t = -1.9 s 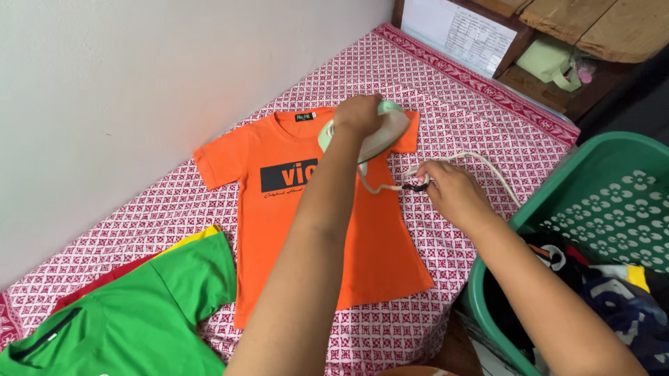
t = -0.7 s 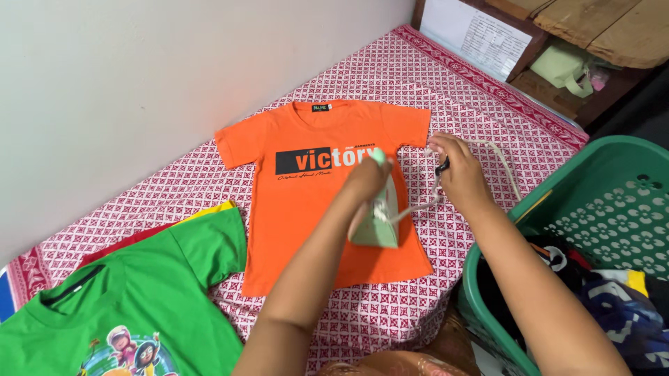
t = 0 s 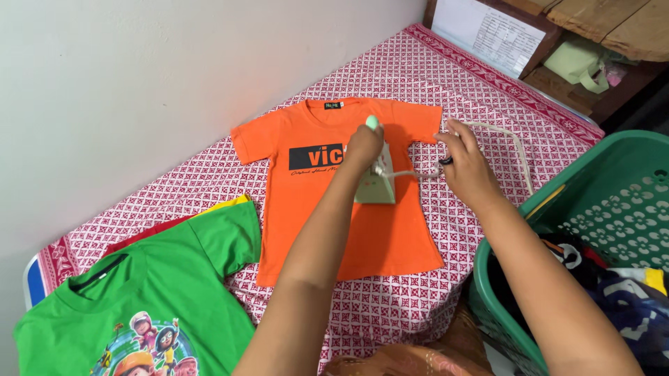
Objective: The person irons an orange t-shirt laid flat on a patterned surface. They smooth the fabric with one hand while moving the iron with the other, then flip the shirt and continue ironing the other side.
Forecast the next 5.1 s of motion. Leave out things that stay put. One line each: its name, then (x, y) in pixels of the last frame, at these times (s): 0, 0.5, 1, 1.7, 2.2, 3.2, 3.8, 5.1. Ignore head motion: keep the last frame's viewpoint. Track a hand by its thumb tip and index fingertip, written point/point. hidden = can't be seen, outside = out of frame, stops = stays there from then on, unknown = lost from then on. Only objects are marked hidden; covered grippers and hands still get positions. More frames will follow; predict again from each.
green and white clothes iron: (375, 167) (362, 200) (344, 195) (330, 173) (322, 220) (293, 223) (308, 169) (350, 205)
left hand: (381, 125)/(369, 135) (365, 160)/(354, 172) (345, 153)/(334, 164) (326, 131)/(317, 142) (320, 181)/(310, 192) (289, 186)/(278, 197) (305, 128)/(294, 138) (358, 164)/(344, 167)
right hand: (449, 162)/(440, 139) (442, 175)/(430, 156) (437, 177)/(428, 155) (428, 182)/(424, 160) (427, 183)/(422, 160) (423, 190)/(420, 171) (425, 192)/(422, 176) (430, 177)/(430, 159)

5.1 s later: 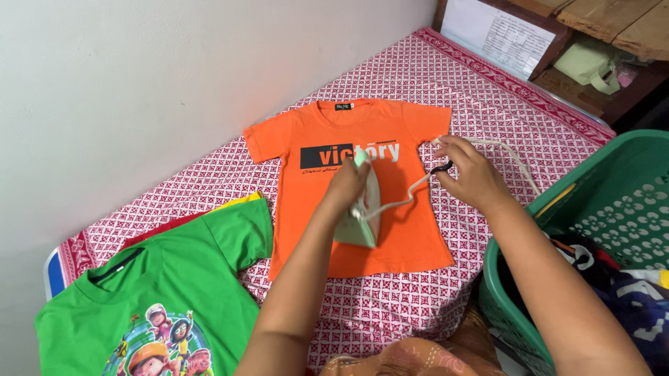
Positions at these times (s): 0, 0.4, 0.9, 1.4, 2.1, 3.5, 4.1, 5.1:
green and white clothes iron: (361, 204) (385, 202) (497, 85) (520, 87) (512, 86) stops
orange t-shirt: (351, 188) (351, 188) (351, 188) (351, 188) (361, 184) (326, 193) (318, 197) (328, 199)
left hand: (368, 164)/(354, 168) (405, 169)/(383, 167) (485, 105)/(477, 88) (504, 120)/(499, 101) (450, 123)/(447, 108) (316, 200)/(317, 177) (309, 194)/(312, 185) (311, 196)/(306, 182)
right hand: (439, 175)/(440, 158) (444, 170)/(445, 156) (527, 136)/(530, 122) (535, 146)/(529, 135) (512, 162)/(504, 145) (341, 206)/(335, 167) (346, 211)/(326, 192) (347, 211)/(340, 198)

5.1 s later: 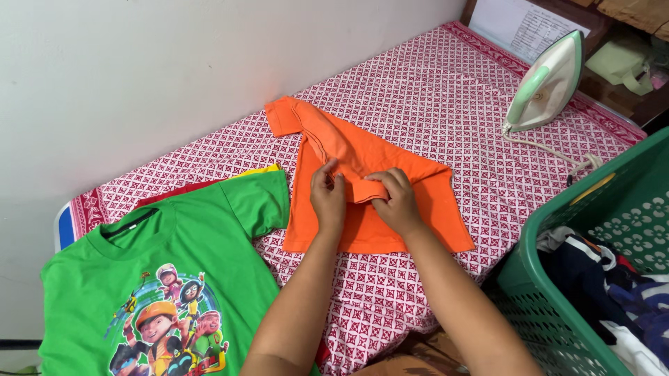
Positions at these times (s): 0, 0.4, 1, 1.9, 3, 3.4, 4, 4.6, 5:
orange t-shirt: (361, 178) (362, 179) (364, 181) (362, 185) (355, 181) (340, 176) (333, 169) (329, 170) (339, 166)
left hand: (339, 176)/(335, 161) (368, 183)/(361, 168) (370, 180)/(364, 177) (373, 185)/(365, 166) (358, 183)/(362, 170) (362, 182)/(361, 167) (376, 186)/(364, 168) (356, 177)/(353, 170) (325, 166)/(318, 161)
right hand: (377, 193)/(371, 178) (377, 186)/(380, 173) (374, 185)/(376, 175) (383, 177)/(387, 170) (380, 185)/(385, 174) (378, 181)/(385, 176) (373, 189)/(387, 180) (382, 177)/(384, 173) (386, 178)/(385, 168)

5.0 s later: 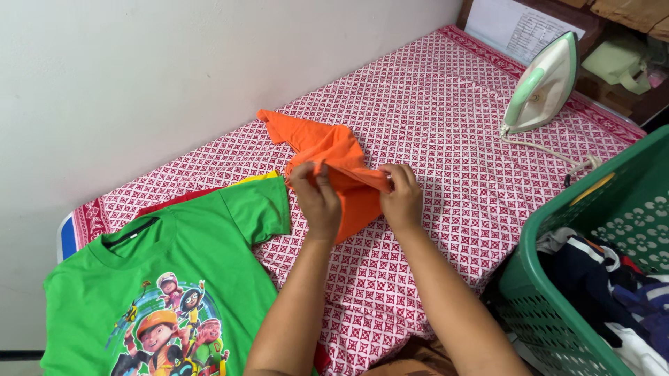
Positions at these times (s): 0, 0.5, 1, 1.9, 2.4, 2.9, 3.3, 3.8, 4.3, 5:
orange t-shirt: (337, 169) (339, 164) (356, 150) (347, 61) (376, 175) stops
left hand: (322, 170)/(315, 165) (312, 158)/(305, 143) (285, 159)/(278, 134) outside/(218, 18) (301, 232)/(301, 218) (378, 215)/(377, 194) (363, 215)/(359, 194) (381, 258)/(381, 240) (381, 254)/(378, 244) (374, 265)/(379, 255)
right hand: (384, 180)/(383, 170) (398, 170)/(395, 163) (446, 126)/(436, 110) (488, 3)/outside (454, 219)/(458, 208) (393, 207)/(395, 184) (396, 212)/(406, 188) (401, 217)/(410, 193) (395, 227)/(390, 209) (392, 227)/(391, 204)

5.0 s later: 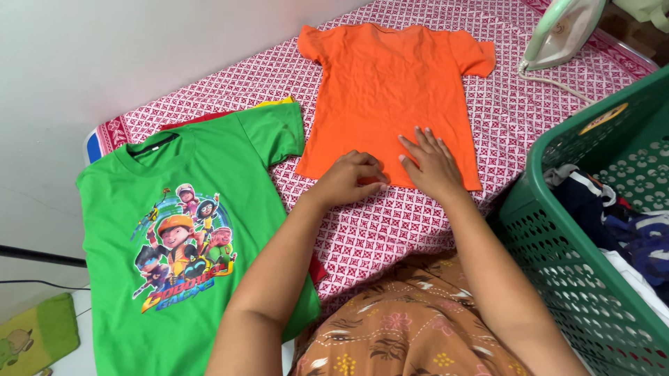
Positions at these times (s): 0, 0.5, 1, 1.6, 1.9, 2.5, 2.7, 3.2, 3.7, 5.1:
orange t-shirt: (392, 104) (392, 104) (392, 104) (389, 132) (387, 130) (385, 115) stops
left hand: (380, 190)/(385, 181) (381, 186)/(388, 174) (368, 137)/(364, 122) (321, 62)/(305, 56) (305, 57)/(290, 61) (306, 36)/(294, 32) (297, 47)/(298, 38) (298, 56)/(300, 44) (317, 37)/(317, 25) (351, 25)/(348, 26)
right hand: (401, 158)/(401, 136) (401, 158)/(402, 135) (415, 127)/(421, 104) (466, 73)/(488, 56) (467, 76)/(491, 64) (479, 53)/(486, 50) (486, 57)/(492, 44) (482, 75)/(482, 55) (466, 46)/(471, 27) (430, 37)/(433, 29)

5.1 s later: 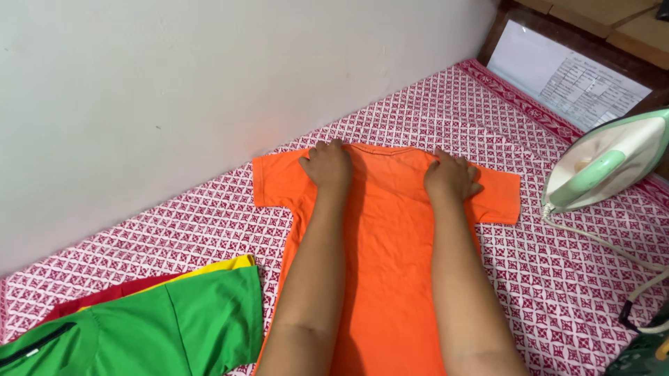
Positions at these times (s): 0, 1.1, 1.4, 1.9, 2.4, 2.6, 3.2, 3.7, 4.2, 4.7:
left hand: (339, 147)/(336, 146) (337, 146)/(337, 146) (335, 144)/(335, 143) (358, 149)/(352, 150) (385, 168)/(370, 147) (387, 168)/(372, 145) (389, 172)/(370, 148) (322, 169)/(300, 153) (308, 169)/(290, 153) (310, 170)/(295, 152)
right hand: (435, 164)/(439, 152) (433, 161)/(437, 155) (438, 153)/(439, 149) (409, 157)/(413, 157) (399, 170)/(402, 149) (394, 170)/(403, 148) (391, 172)/(404, 150) (451, 167)/(490, 162) (477, 182)/(489, 168) (567, 175)/(622, 171)

